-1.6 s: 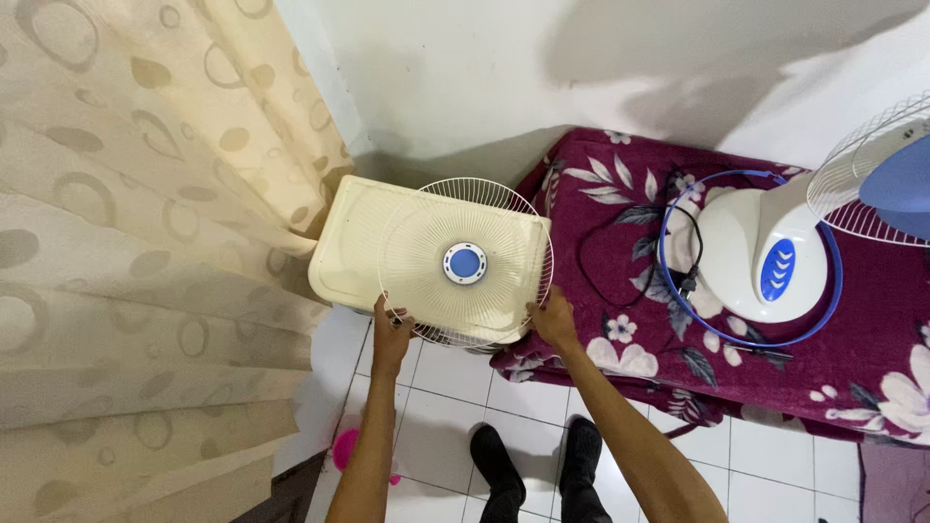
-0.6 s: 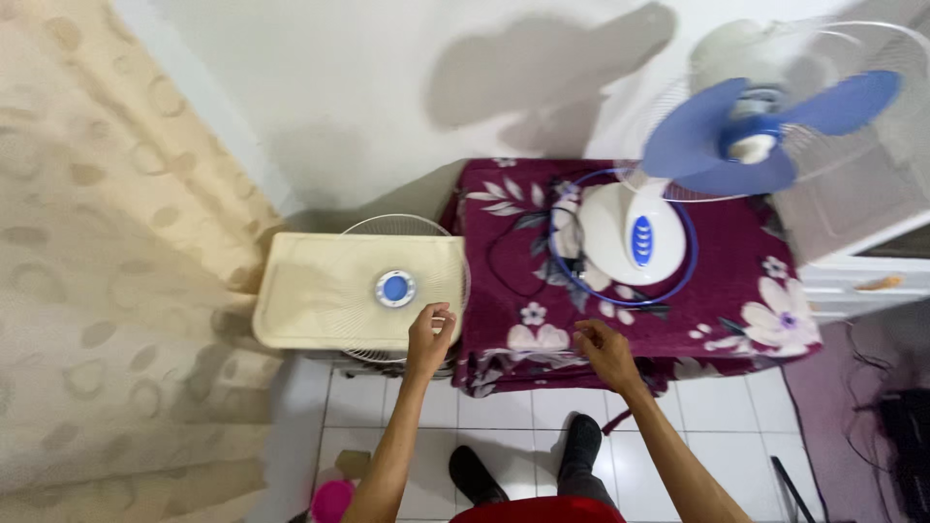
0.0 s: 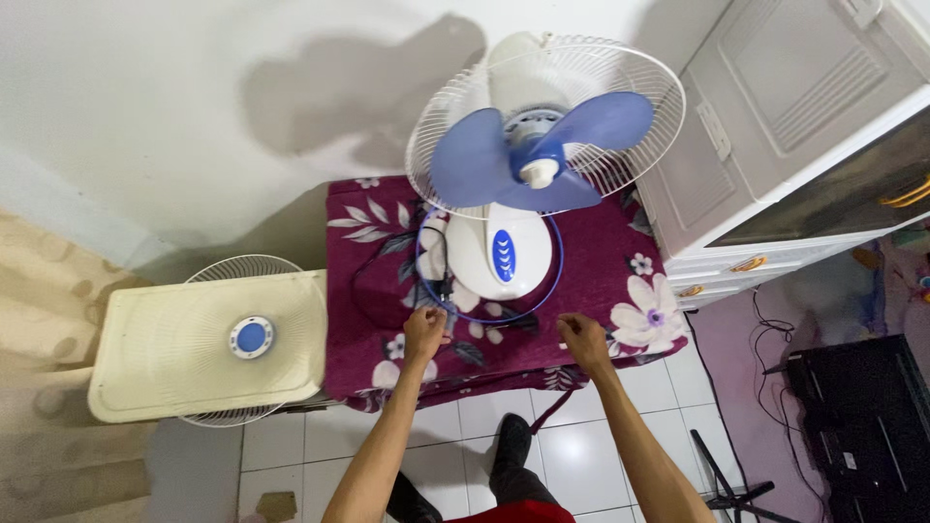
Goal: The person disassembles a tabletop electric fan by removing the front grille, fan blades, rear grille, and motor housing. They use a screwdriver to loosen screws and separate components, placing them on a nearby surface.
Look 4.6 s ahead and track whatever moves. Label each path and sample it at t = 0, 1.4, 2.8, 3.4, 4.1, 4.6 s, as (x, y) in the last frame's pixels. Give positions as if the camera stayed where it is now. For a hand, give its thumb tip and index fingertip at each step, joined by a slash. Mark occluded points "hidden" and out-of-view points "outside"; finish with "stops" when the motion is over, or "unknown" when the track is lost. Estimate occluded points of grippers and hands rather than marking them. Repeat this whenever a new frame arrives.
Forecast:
blue plastic rim ring: (490, 259) (536, 213) (538, 214) (468, 304) (365, 324) (279, 323)
left hand: (445, 308)/(443, 309) (477, 289)/(460, 274) (396, 233)/(393, 218) (325, 313)/(337, 297) (260, 394)/(272, 375) (221, 404)/(217, 397)
right hand: (558, 320)/(559, 314) (603, 275)/(619, 263) (693, 186)/(702, 161) (569, 289)/(583, 249) (477, 342)/(486, 309) (377, 304)/(383, 287)

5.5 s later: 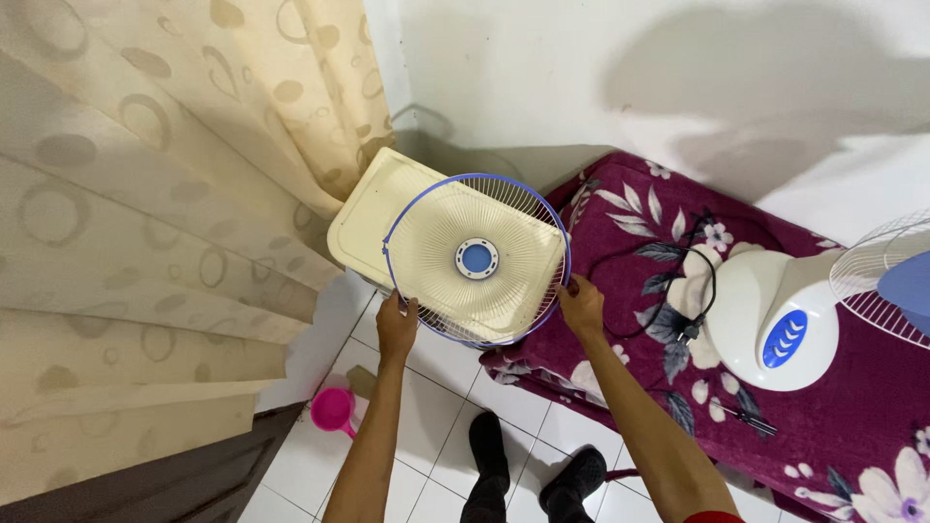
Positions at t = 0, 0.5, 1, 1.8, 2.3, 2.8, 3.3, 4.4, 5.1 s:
white wire front grille with blue center: (477, 259) (477, 259) (475, 255) (469, 254) (466, 281) stops
blue plastic rim ring: (477, 259) (474, 253) (476, 255) (468, 253) (462, 283) stops
blue three-blade fan propeller: (913, 291) (913, 291) (913, 291) (913, 291) (913, 291) (913, 291) (913, 291) (913, 291) outside
left hand: (415, 298)/(408, 296) (419, 300)/(404, 291) (419, 301)/(408, 292) (414, 299)/(390, 290) (477, 328)/(448, 293) (619, 391)/(609, 329) (890, 473)/(894, 412) outside outside
right hand: (557, 285)/(564, 273) (552, 288)/(561, 279) (548, 290)/(554, 280) (542, 292)/(552, 280) (581, 342)/(597, 314) (690, 414)/(735, 377) (923, 500)/outside outside outside

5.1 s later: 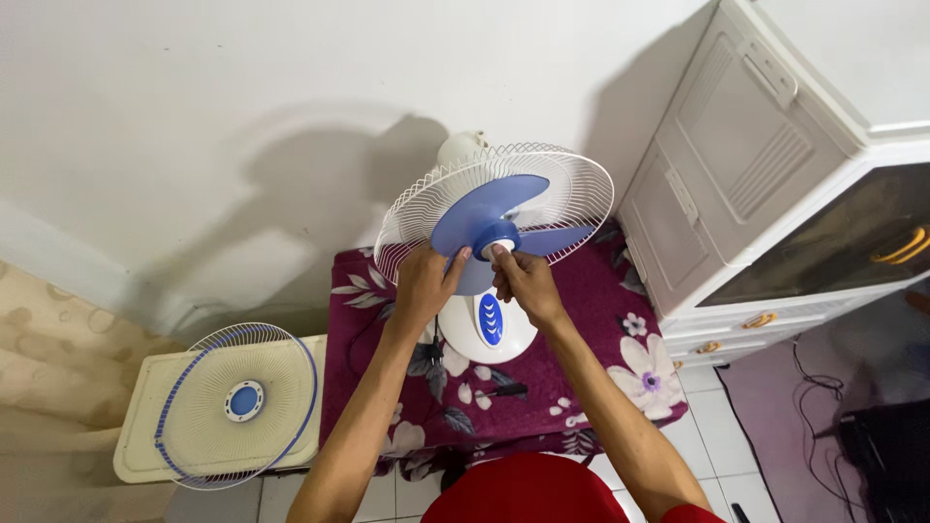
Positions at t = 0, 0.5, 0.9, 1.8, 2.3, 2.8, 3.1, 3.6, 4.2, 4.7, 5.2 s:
white blade cap nut: (498, 250) (497, 252) (500, 252) (492, 257) (491, 259) (492, 259) (493, 267) (463, 321) (438, 369) (529, 348) (572, 336)
left hand: (469, 249)/(459, 254) (469, 253)/(461, 255) (469, 255)/(464, 257) (460, 258)/(461, 260) (461, 259)/(461, 262) (461, 259)/(460, 260) (462, 258)/(461, 261) (445, 341)/(412, 326) (444, 376)/(434, 360) (533, 359)/(524, 341) (567, 348)/(565, 337)
right hand: (499, 246)/(492, 270) (488, 256)/(502, 272) (507, 246)/(498, 277) (490, 282)/(508, 259) (484, 274)/(509, 262) (481, 275)/(512, 257) (487, 274)/(513, 268) (492, 347)/(501, 329) (497, 386)/(500, 374) (531, 371)/(536, 344) (570, 357)/(576, 339)

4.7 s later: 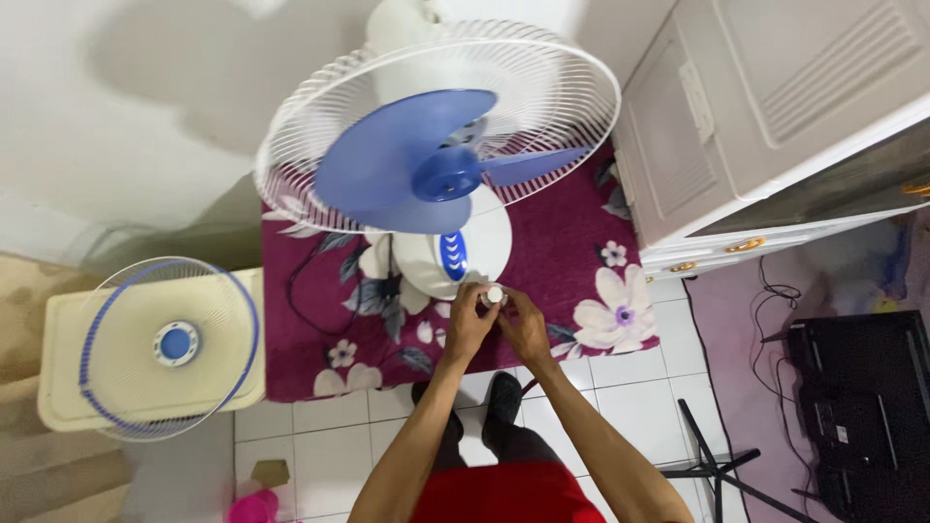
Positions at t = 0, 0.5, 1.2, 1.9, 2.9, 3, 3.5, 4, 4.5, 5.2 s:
white blade cap nut: (493, 295) (541, 279) hidden hidden (544, 299) stops
blue three-blade fan propeller: (446, 174) (446, 174) (446, 174) (458, 174) (451, 174) (450, 172) (453, 177) (454, 183) (459, 189) (452, 180)
left hand: (498, 303)/(489, 283) (537, 287)/(536, 274) (449, 256)/(435, 236) (400, 176)/(413, 177) (436, 195)/(427, 170) (440, 194)/(429, 169) (448, 199)/(435, 176) (440, 201)/(430, 182) (444, 203)/(434, 193) (373, 215)/(301, 186)
right hand: (496, 314)/(502, 285) (540, 296)/(548, 276) (523, 278)/(528, 260) (469, 192)/(520, 170) (457, 187)/(466, 164) (455, 188)/(464, 166) (455, 191)/(464, 172) (466, 208)/(470, 182) (469, 210)/(492, 170) (470, 197)/(478, 173)

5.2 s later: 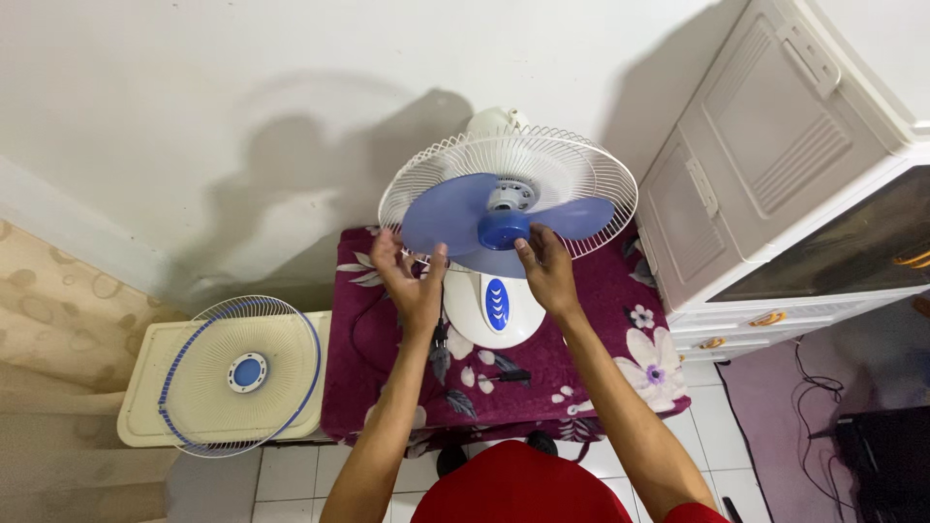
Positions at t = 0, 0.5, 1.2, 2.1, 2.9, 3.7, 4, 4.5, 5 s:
blue three-blade fan propeller: (503, 230) (514, 226) (517, 224) (523, 222) (540, 200) (539, 208) (546, 205) (548, 223) (549, 219)
white table fan body with rear grille: (500, 222) (500, 222) (500, 222) (500, 222) (497, 207) (499, 206) (499, 205) (501, 212) (509, 201)
left hand: (444, 251)/(392, 228) (494, 250)/(485, 230) (496, 247)/(488, 225) (462, 271)/(463, 240) (478, 239)/(462, 192) (504, 194)/(514, 137) (501, 200)/(511, 149) (503, 192)/(512, 149) (482, 198)/(473, 147)
right hand: (517, 242)/(523, 226) (514, 236)/(520, 221) (517, 234)/(526, 218) (498, 237)/(563, 211) (531, 213)/(561, 187) (530, 237)/(572, 183) (533, 206)/(569, 180) (543, 221)/(569, 207) (572, 211)/(574, 213)

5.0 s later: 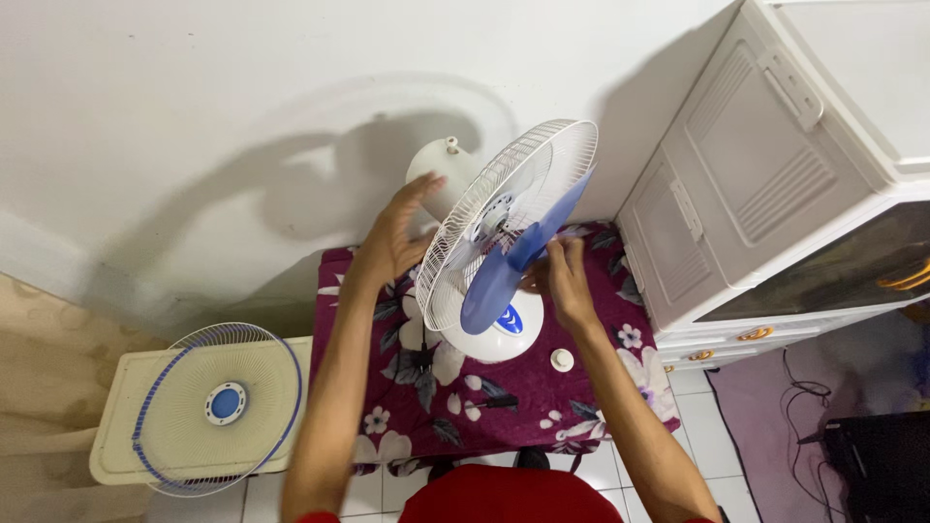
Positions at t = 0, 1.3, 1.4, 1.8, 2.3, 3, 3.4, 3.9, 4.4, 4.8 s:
blue three-blade fan propeller: (527, 245) (537, 284) (547, 291) (537, 305) (544, 316) (550, 348) (533, 363) (423, 415) (258, 455) (235, 419)
left hand: (452, 234)/(442, 179) (398, 229)/(393, 211) (398, 228)/(391, 212) (433, 252)/(409, 220) (475, 351)/(442, 334) (500, 382)/(492, 366) (480, 391)/(452, 368) (405, 503)/(397, 471) outside/(243, 515) (203, 499)/(189, 478)
right hand: (549, 240)/(551, 239) (533, 277)/(562, 262) (545, 286)/(570, 274) (530, 309)/(557, 294) (550, 330)/(566, 307) (614, 329)/(630, 298) (602, 367)/(601, 359) (484, 453)/(490, 440) (344, 451)/(359, 437) (303, 375)/(301, 354)

